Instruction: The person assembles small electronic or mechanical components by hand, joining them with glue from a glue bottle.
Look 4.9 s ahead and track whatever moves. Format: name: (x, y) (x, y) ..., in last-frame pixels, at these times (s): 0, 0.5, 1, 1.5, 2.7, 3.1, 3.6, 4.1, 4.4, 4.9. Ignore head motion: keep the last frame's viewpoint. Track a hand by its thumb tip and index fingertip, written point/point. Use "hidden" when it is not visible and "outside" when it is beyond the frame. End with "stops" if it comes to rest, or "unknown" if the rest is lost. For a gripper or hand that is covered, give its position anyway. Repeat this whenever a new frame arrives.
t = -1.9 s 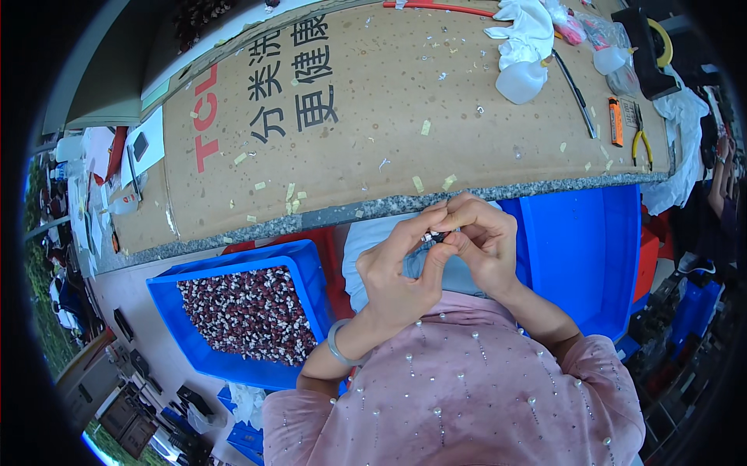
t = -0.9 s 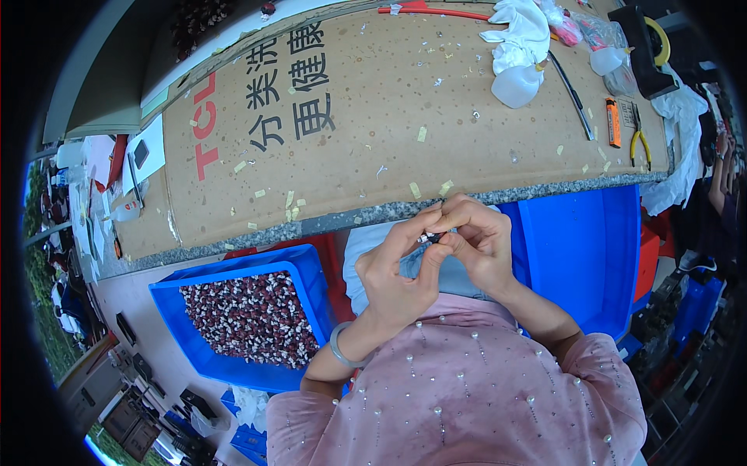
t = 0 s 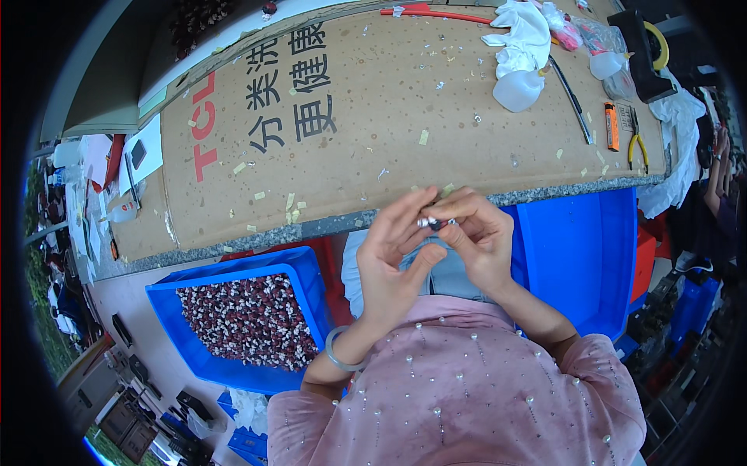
small maroon and white figurine charm: (434, 224) (424, 225) (416, 222) (418, 227) (418, 226) (411, 220) (404, 223) stops
left hand: (445, 239)/(429, 204) (417, 230)/(431, 206) (406, 219)/(428, 220) (416, 226)/(430, 224) (420, 228)/(431, 224) (411, 222)/(426, 220) (393, 216)/(418, 222) (393, 217)/(418, 221) (395, 220)/(418, 221) (404, 226)/(422, 229)
right hand: (436, 235)/(434, 223) (424, 246)/(426, 214) (439, 220)/(418, 189) (433, 229)/(413, 205) (442, 233)/(414, 209) (425, 223)/(407, 207) (420, 222)/(402, 208) (419, 225)/(401, 209) (420, 226)/(402, 209) (424, 238)/(402, 214)

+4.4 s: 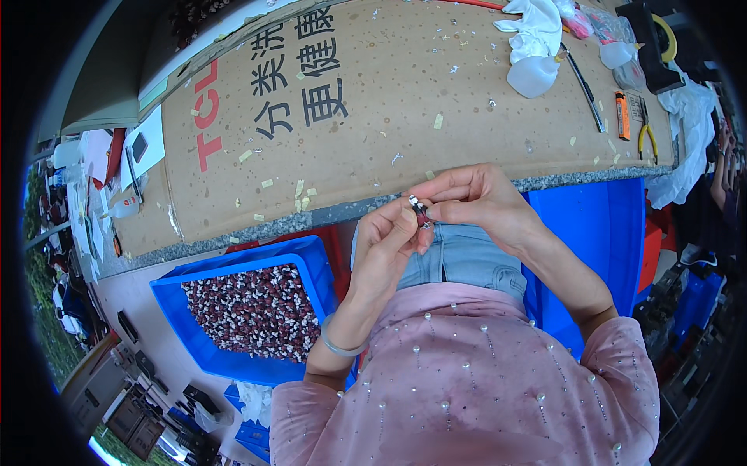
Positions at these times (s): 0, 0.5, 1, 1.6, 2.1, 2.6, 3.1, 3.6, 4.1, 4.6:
small maroon and white figurine charm: (419, 211) (422, 213) (429, 231) (444, 357) (442, 333) (445, 290) (439, 275) (437, 273) (420, 207) (415, 194)
left hand: (410, 206)/(433, 207) (419, 212)/(437, 216) (426, 234)/(440, 233) (442, 339)/(445, 333) (445, 331)/(439, 313) (442, 288)/(452, 268) (442, 282)/(445, 260) (440, 276)/(444, 257) (418, 209)/(435, 208) (414, 195)/(432, 199)
right hand: (435, 213)/(416, 195) (440, 225)/(417, 200) (450, 246)/(426, 215) (476, 359)/(456, 336) (473, 344)/(449, 319) (474, 299)/(442, 271) (464, 292)/(437, 255) (462, 289)/(433, 253) (444, 225)/(419, 193) (437, 208)/(412, 181)

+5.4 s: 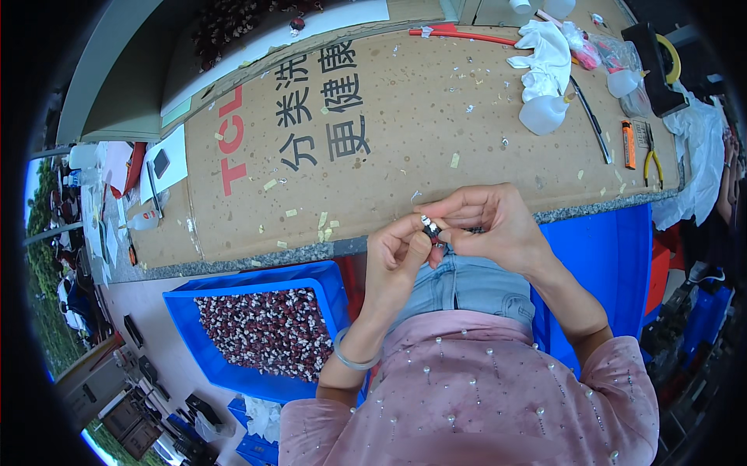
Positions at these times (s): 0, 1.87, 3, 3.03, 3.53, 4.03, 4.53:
right hand: (448, 240)/(428, 215) (447, 242)/(428, 217) (446, 242)/(426, 218) (447, 242)/(426, 218) (445, 240)/(425, 218) (437, 227)/(418, 205) (437, 224)/(419, 207)

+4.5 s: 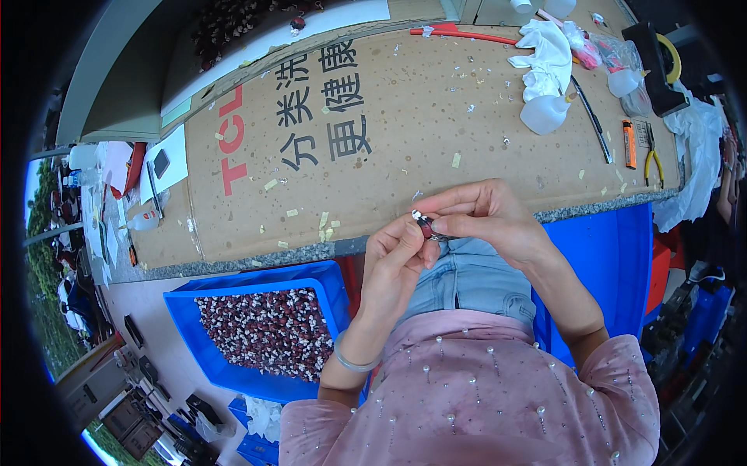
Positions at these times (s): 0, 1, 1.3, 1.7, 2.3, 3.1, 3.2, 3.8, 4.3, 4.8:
left hand: (412, 223)/(438, 221) (422, 231)/(438, 224) (426, 239)/(444, 233) (425, 234)/(443, 227) (420, 225)/(438, 219) (427, 231)/(440, 227) (429, 233)/(440, 228) (412, 214)/(443, 218) (418, 216)/(445, 218) (419, 215)/(445, 219)
right hand: (438, 224)/(421, 206) (439, 232)/(423, 213) (443, 243)/(425, 219) (442, 237)/(424, 214) (439, 229)/(420, 210) (446, 238)/(423, 218) (449, 239)/(424, 219) (443, 219)/(425, 202) stops

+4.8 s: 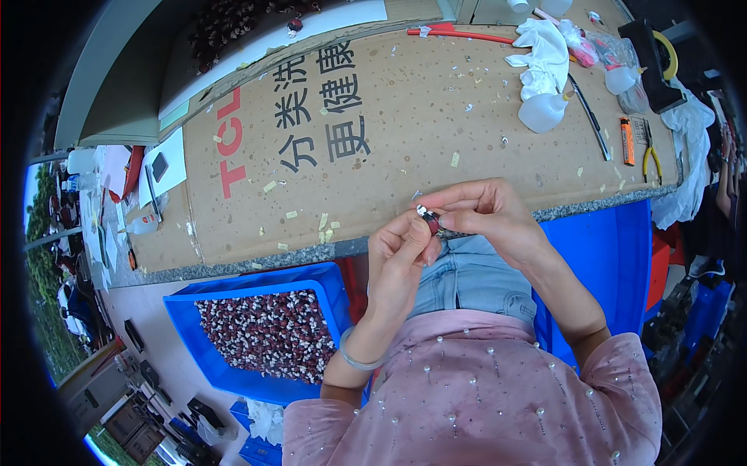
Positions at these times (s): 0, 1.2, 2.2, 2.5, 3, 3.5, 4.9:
small maroon and white figurine charm: (430, 220) (426, 217) (429, 220) (438, 198) (439, 139) (385, 180) (439, 163)
left hand: (419, 216)/(445, 219) (422, 221)/(438, 205) (442, 224)/(425, 195) (442, 205)/(420, 170) (446, 156)/(377, 89) (393, 184)/(388, 142) (431, 164)/(429, 132)
right hand: (445, 222)/(426, 203) (444, 222)/(422, 196) (448, 224)/(434, 207) (454, 208)/(437, 182) (457, 151)/(433, 128) (408, 180)/(385, 165) (454, 160)/(435, 137)

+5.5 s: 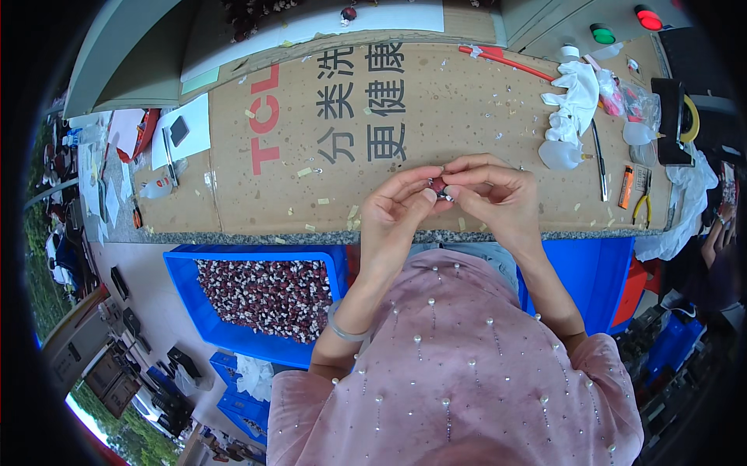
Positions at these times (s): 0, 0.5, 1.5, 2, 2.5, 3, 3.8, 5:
small maroon and white figurine charm: (440, 189) (442, 193) (445, 193) (447, 193) (446, 201) (449, 207) stops
left hand: (432, 192)/(437, 169) (434, 197)/(439, 175) (443, 204)/(439, 176) (448, 203)/(440, 176) (447, 205)/(439, 177) (447, 209)/(442, 186) (449, 211)/(446, 189) (451, 211)/(445, 192)
right hand: (457, 193)/(451, 174) (458, 195)/(452, 180) (464, 198)/(456, 185) (459, 203)/(454, 179) (453, 214)/(448, 189) (456, 218)/(451, 196) (459, 218)/(456, 197) (460, 220)/(458, 199)

